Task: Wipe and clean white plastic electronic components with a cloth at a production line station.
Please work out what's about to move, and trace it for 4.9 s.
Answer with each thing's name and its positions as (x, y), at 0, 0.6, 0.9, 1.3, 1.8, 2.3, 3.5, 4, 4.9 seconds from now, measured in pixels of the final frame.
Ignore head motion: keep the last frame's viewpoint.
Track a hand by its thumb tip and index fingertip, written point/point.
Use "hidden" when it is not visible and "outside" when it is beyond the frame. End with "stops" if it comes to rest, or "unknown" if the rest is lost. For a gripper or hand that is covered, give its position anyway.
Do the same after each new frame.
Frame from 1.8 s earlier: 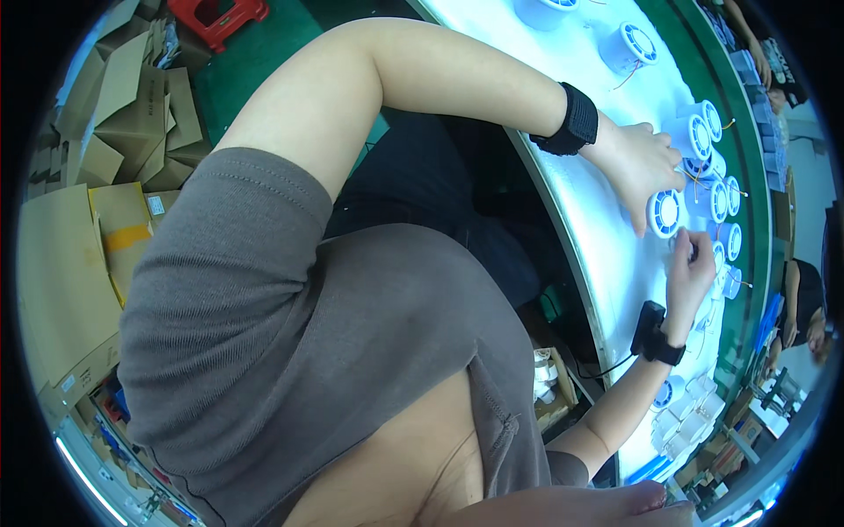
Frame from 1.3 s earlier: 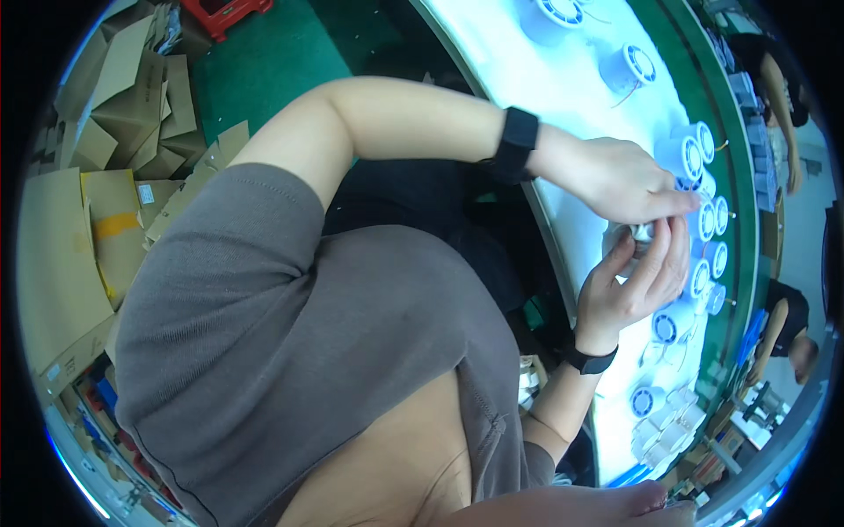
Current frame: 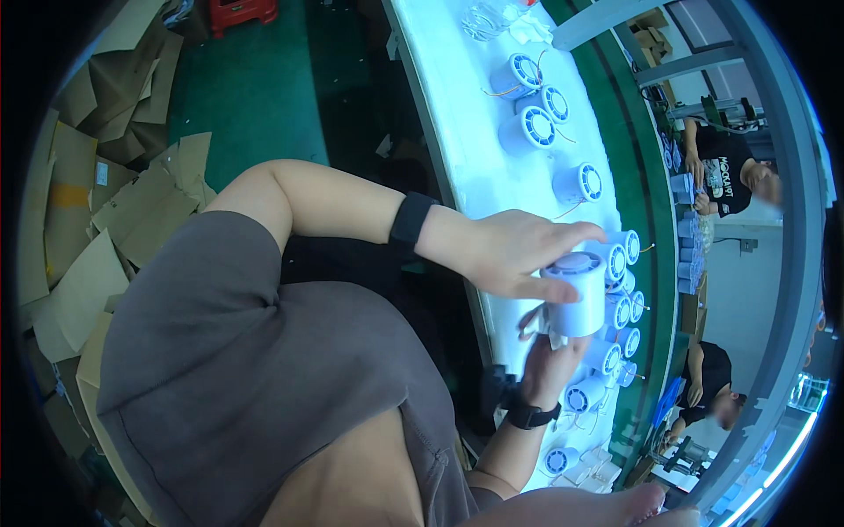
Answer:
white wiping cloth: (543, 324) (597, 335) (585, 336) (584, 341) (580, 333) (585, 341) (529, 305) (558, 304) (595, 291)
white cylindrical component with wire: (575, 292) (668, 235) (596, 142) (589, 143) stops
white cylindrical component with wire: (611, 263) (611, 263) (611, 263) (611, 263) (611, 263) (618, 267) (518, 304) (535, 314) (538, 290)
left hand: (573, 298)/(583, 259) (657, 268)/(672, 199) (607, 166)/(617, 135) (785, 144)/(746, 88) (747, 332)/(736, 248) (604, 287)/(630, 243) (509, 324)/(536, 288) (518, 326)/(552, 293) (546, 273)/(546, 253)
right hand: (567, 307)/(562, 295) (598, 329)/(582, 317) (591, 328)/(576, 314) (592, 336)/(581, 320) (585, 331)/(576, 316) (598, 341)/(593, 319) (548, 310)/(552, 303) (562, 317)/(563, 316) (552, 297)/(543, 283)

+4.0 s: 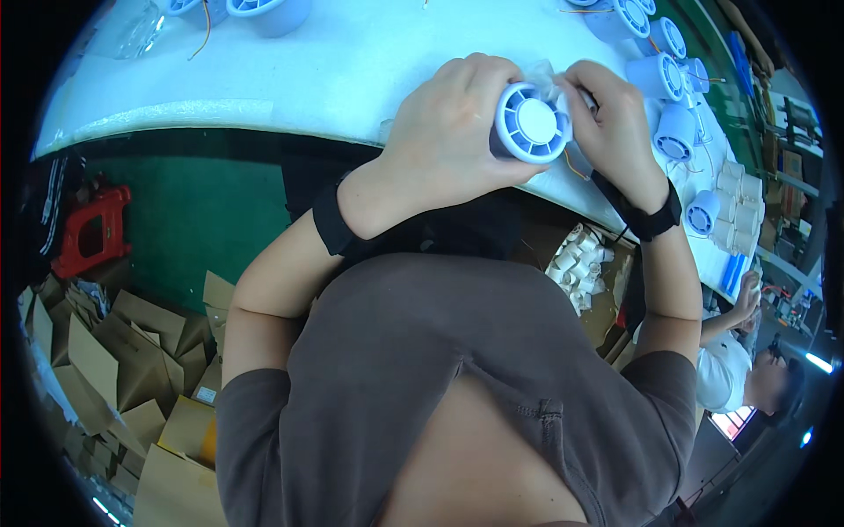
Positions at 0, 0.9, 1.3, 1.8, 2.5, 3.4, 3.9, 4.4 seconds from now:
white wiping cloth: (547, 79) (567, 39) (582, 9) (455, 203) (544, 63) (539, 36) (518, 76) (583, 75)
white cylindrical component with wire: (531, 124) (481, 137) (440, 74) (455, 122) (410, 111) (412, 79) outside hidden
left hand: (529, 154)/(522, 85) (450, 131)/(444, 69) (343, 36)/(442, 56) (373, 166)/(416, 11) (364, 141)/(386, 41) (369, 84)/(366, 18) (398, 1)/outside outside
right hand: (569, 90)/(569, 87) (521, 104)/(494, 91) (578, 61)/(563, 18) (487, 152)/(453, 132) (522, 118)/(485, 83) (583, 72)/(554, 19) (529, 31)/(493, 54) (614, 50)/(583, 36)

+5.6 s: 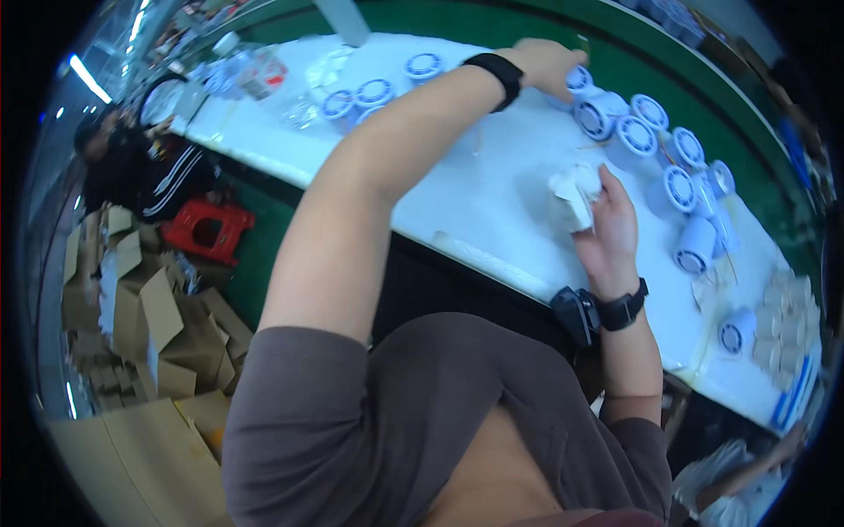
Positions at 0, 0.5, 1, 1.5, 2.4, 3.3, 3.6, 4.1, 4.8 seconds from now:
white wiping cloth: (575, 195) (606, 173) (487, 184) (536, 192) (526, 153) (510, 199) (541, 190) (534, 234) (576, 212)
white cylindrical component with wire: (572, 83) (485, 210) (484, 215) (475, 205) (424, 172) (464, 197) (457, 193) (485, 145) (373, 73)
left hand: (568, 99)/(578, 62) (498, 247)/(485, 192) (500, 235)/(483, 185) (500, 224)/(472, 184) (384, 159)/(437, 161) (457, 170)/(482, 174) (455, 206)/(451, 147) (484, 147)/(472, 92) (508, 17)/(491, 1)
right hand: (605, 168)/(576, 160) (652, 167)/(624, 150) (500, 207)/(501, 197) (520, 190)/(528, 187) (541, 155)/(514, 138) (527, 189)/(512, 160) (526, 215)/(505, 202) (555, 180)/(517, 182) (589, 189)/(563, 188)

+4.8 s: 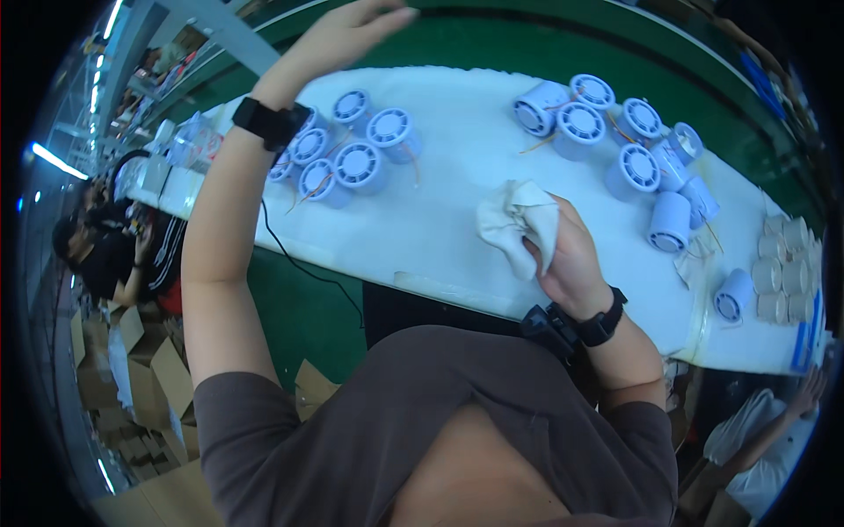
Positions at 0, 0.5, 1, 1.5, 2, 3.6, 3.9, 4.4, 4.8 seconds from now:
white wiping cloth: (517, 224) (502, 225) (559, 176) (438, 213) (456, 212) (402, 305) (418, 213) (427, 205) (410, 300)
white cylindrical component with wire: (539, 108) (534, 101) (432, 230) (447, 227) (455, 225) (373, 258) (383, 244) (376, 233) (358, 235)
left hand: (410, 32)/(396, 18) (534, 129)/(516, 80) (452, 248)/(428, 200) (473, 256)/(410, 180) (469, 251)/(424, 174) (313, 270)/(345, 215) (317, 252)/(359, 209) (335, 263)/(351, 199) (304, 278)/(320, 181)
right hand: (526, 196)/(498, 202) (511, 200)/(482, 201) (562, 161)/(546, 147) (446, 224)/(441, 211) (458, 208)/(467, 201) (407, 270)/(385, 252) (425, 235)/(411, 209) (428, 233)/(405, 197) (434, 232)/(385, 253)

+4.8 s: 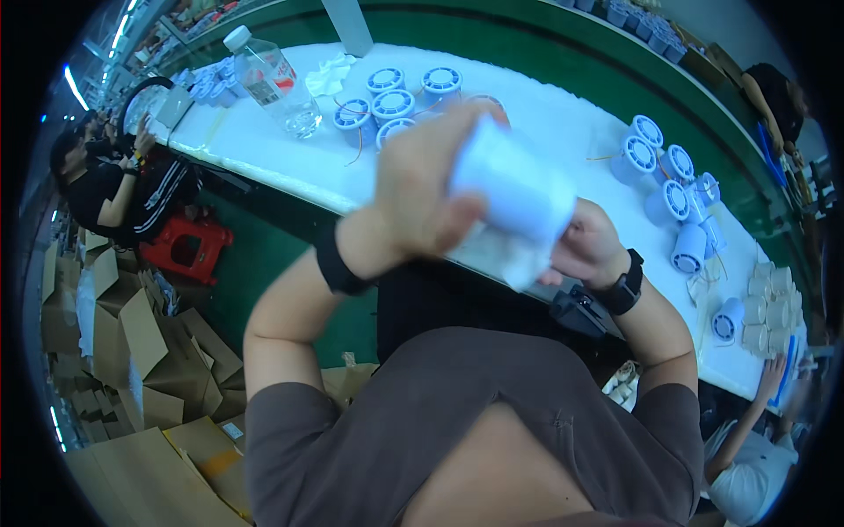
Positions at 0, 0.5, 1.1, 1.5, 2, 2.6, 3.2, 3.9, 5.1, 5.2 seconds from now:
white wiping cloth: (517, 261) (584, 212) (603, 212) (611, 215) (652, 208) (637, 217) (625, 215) (639, 214) (647, 216) (653, 217)
white cylindrical component with wire: (442, 87) (442, 87) (445, 91) (479, 15) (420, 21) stops
white cylindrical component with wire: (447, 137) (447, 137) (447, 137) (447, 137) (447, 137) (447, 137) (457, 135) (523, 19) (498, 30) (498, 30)
white cylindrical component with wire: (385, 83) (385, 83) (385, 83) (385, 83) (385, 83) (385, 83) (385, 83) (385, 83) (385, 83) (408, 81)
white cylindrical component with wire: (512, 182) (415, 44) (461, 53) outside (444, 13) stops
white cylindrical component with wire: (481, 119) (481, 119) (481, 119) (481, 119) (481, 119) (481, 119) (495, 118) (544, 3) (516, 23) (516, 23)
left hand: (497, 197)/(496, 120) (427, 30)/(397, 30) (474, 73)/(452, 47) (503, 4)/outside (538, 4)/outside (474, 157)/(501, 108) (489, 119)/(500, 97) (546, 5)/outside (424, 112)/(410, 68) (419, 108)/(413, 67)
right hand: (551, 203)/(504, 211) (600, 195)/(575, 193) (624, 198)/(597, 192) (632, 200)/(597, 199) (675, 204)/(638, 196) (661, 210)/(623, 194) (651, 204)/(616, 198) (659, 210)/(623, 203) (673, 212)/(641, 192) (675, 214)/(645, 194)

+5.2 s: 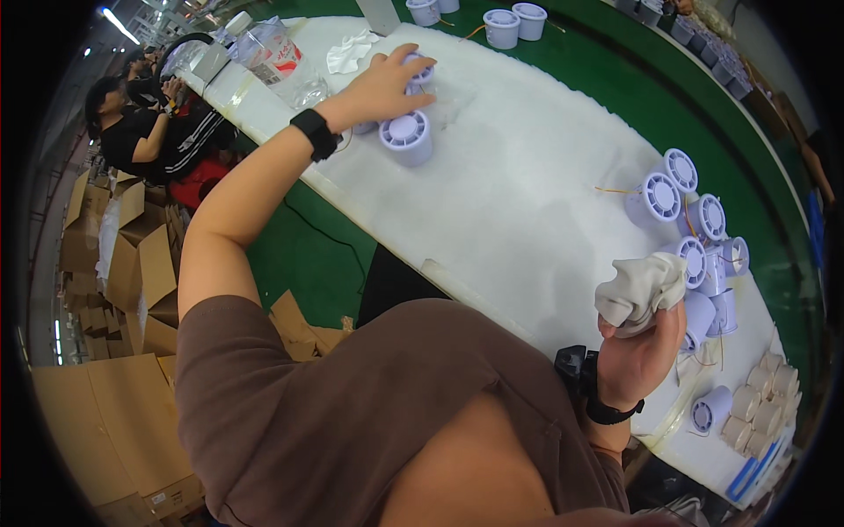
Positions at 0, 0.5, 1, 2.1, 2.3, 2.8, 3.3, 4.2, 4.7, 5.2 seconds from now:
white wiping cloth: (640, 291) (630, 298) (620, 291) (618, 283) (610, 274) (616, 279) (616, 279) (667, 285) (645, 278) (596, 229)
white cylindrical component with wire: (418, 70) (406, 58) (450, 12) hidden hidden hidden hidden outside outside hidden
white cylindrical component with wire: hidden (392, 96) (437, 36) (497, 48) (497, 48) (497, 48) (497, 48) (497, 48) (497, 48) hidden
white cylindrical component with wire: (406, 136) (406, 136) (406, 136) (406, 136) (406, 136) (406, 140) (420, 109) (541, 21) (529, 10) hidden
white cylindrical component with wire: (360, 107) (360, 107) (360, 107) (360, 107) (360, 110) (386, 104) hidden hidden (494, 1) hidden
left hand: (427, 99)/(427, 54) (413, 69)/(416, 46) (450, 7)/outside (383, 106)/(377, 66) (386, 117)/(381, 86) (412, 115)/(415, 97) (423, 128)/(427, 80) (552, 34)/outside (399, 138)/(409, 102) (285, 74)/(248, 75)
right hand: (670, 296)/(640, 259) (662, 302)/(626, 268) (648, 298)/(605, 271) (653, 283)/(619, 248) (642, 271)/(608, 246) (651, 278)/(618, 249) (650, 280)/(610, 251) (689, 296)/(661, 265) (675, 278)/(650, 255) (619, 216)/(596, 209)

